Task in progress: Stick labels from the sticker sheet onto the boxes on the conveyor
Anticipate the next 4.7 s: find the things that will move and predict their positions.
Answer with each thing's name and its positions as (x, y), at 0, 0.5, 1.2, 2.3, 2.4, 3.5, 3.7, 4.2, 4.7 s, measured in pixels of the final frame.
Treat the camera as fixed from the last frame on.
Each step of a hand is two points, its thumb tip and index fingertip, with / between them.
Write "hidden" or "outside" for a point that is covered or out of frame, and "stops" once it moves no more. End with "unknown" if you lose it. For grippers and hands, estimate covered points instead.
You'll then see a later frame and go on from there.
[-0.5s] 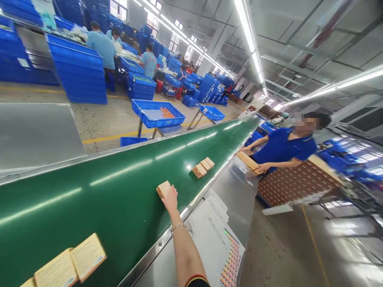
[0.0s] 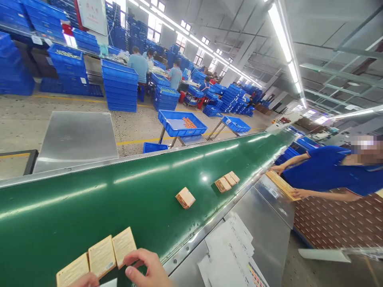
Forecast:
sheet of holographic stickers: hidden outside outside (173, 274) (176, 274) outside outside outside outside
tan and brown printed box: (124, 246) (124, 246) (124, 246) (167, 215) (190, 194) stops
tan and brown printed box: (102, 257) (102, 257) (102, 257) (102, 257) (102, 257) (102, 257) (102, 257) (102, 257) (142, 231)
right hand: (128, 272)/(123, 261) (133, 282)/(121, 285) (165, 238)/(165, 244) (180, 215)/(183, 213) (180, 218)/(181, 216) outside outside (148, 278)/(145, 286) (159, 238)/(158, 246)

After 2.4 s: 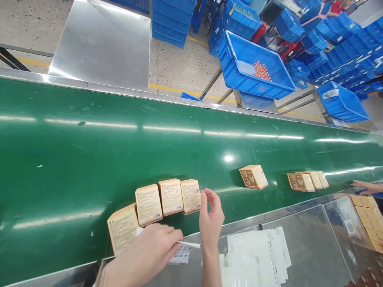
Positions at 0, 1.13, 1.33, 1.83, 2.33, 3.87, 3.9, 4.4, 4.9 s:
sheet of holographic stickers: (178, 252) outside (106, 284) outside (126, 274) (134, 276) (134, 278) (172, 270) (173, 269)
tan and brown printed box: (171, 197) (171, 197) (171, 197) (171, 197) (158, 205) (277, 190) stops
left hand: (173, 241)/(174, 251) (108, 272)/(106, 274) (107, 271)/(102, 283) (113, 263)/(113, 275) (137, 254)/(134, 269) (149, 252)/(145, 262) (149, 251)/(145, 262) (165, 254)/(165, 262) unknown
right hand: (202, 195)/(202, 192) (126, 264)/(117, 258) (129, 263)/(120, 264) (145, 246)/(139, 252) (169, 204)/(165, 209) (160, 246)/(155, 247) (161, 246)/(155, 248) (196, 200)/(195, 202) (201, 193)/(200, 198)

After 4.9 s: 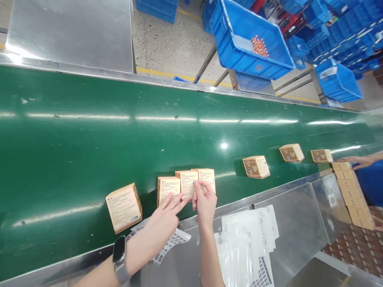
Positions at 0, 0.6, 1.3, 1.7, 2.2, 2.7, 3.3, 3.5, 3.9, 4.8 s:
sheet of holographic stickers: (170, 251) (172, 250) (161, 250) (187, 235) (186, 234) (177, 257) (181, 235) (194, 233) (189, 230) (161, 271)
right hand: (195, 179)/(195, 184) (180, 228)/(179, 221) (189, 218)/(187, 222) (214, 181)/(212, 185) (218, 174)/(221, 178) (188, 230)/(186, 220) (203, 211)/(199, 214) (223, 184)/(218, 186) (222, 178)/(220, 181) (176, 247)/(173, 239)

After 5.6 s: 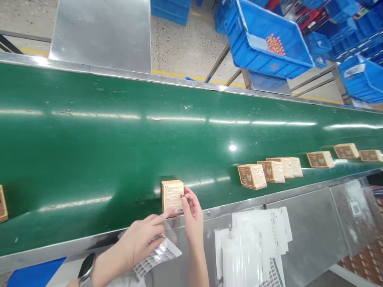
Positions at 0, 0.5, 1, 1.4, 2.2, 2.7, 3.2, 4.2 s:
sheet of holographic stickers: (156, 255) (160, 255) (172, 230) (118, 270) (84, 258) (88, 255) (52, 276) (13, 279)
left hand: (158, 239)/(156, 250) (167, 234)/(164, 243) (166, 222)/(165, 234) (127, 231)/(121, 247) (88, 246)/(93, 258) (93, 247)/(98, 259) (51, 254)/(69, 254) (27, 264)/(39, 271)
right hand: (184, 197)/(181, 200) (191, 192)/(189, 195) (181, 214)/(180, 207) (135, 230)/(129, 235) (103, 196)/(109, 200) (122, 188)/(133, 184) (66, 244)/(58, 242) (37, 208)/(43, 210)

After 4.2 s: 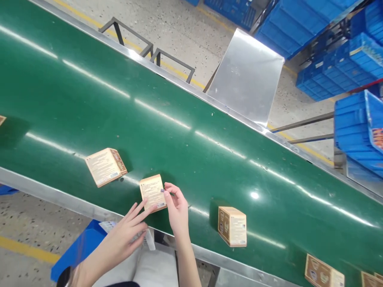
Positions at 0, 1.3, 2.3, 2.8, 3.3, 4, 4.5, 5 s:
sheet of holographic stickers: (132, 233) (183, 248) outside outside outside (181, 239) (182, 246) (180, 248)
left hand: (141, 227)/(145, 237) (175, 205)/(169, 205) outside unknown
right hand: (166, 192)/(164, 193) (217, 267)/(214, 252) outside outside outside (211, 208)/(210, 196) (218, 206)/(212, 209) (217, 207)/(220, 205)

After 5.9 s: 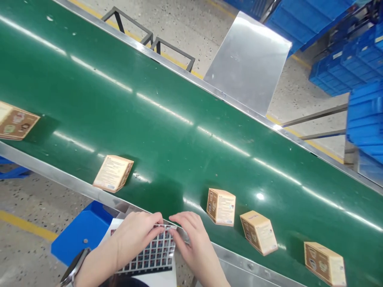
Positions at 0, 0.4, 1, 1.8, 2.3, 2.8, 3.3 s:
sheet of holographic stickers: (150, 250) (124, 253) (122, 227) (138, 237) (137, 266) (131, 259) (130, 240)
left hand: (159, 225)/(158, 233) (142, 222)/(141, 228) (132, 226)/(131, 235) (150, 234)/(147, 243) (154, 234)/(154, 240) (142, 234)/(133, 250) (138, 218)/(127, 236)
right hand: (174, 226)/(168, 221) (165, 208)/(160, 206) (153, 182)/(154, 185) (167, 188)/(176, 185) (159, 230)/(159, 227) (158, 241)/(149, 241) (164, 217)/(154, 209)

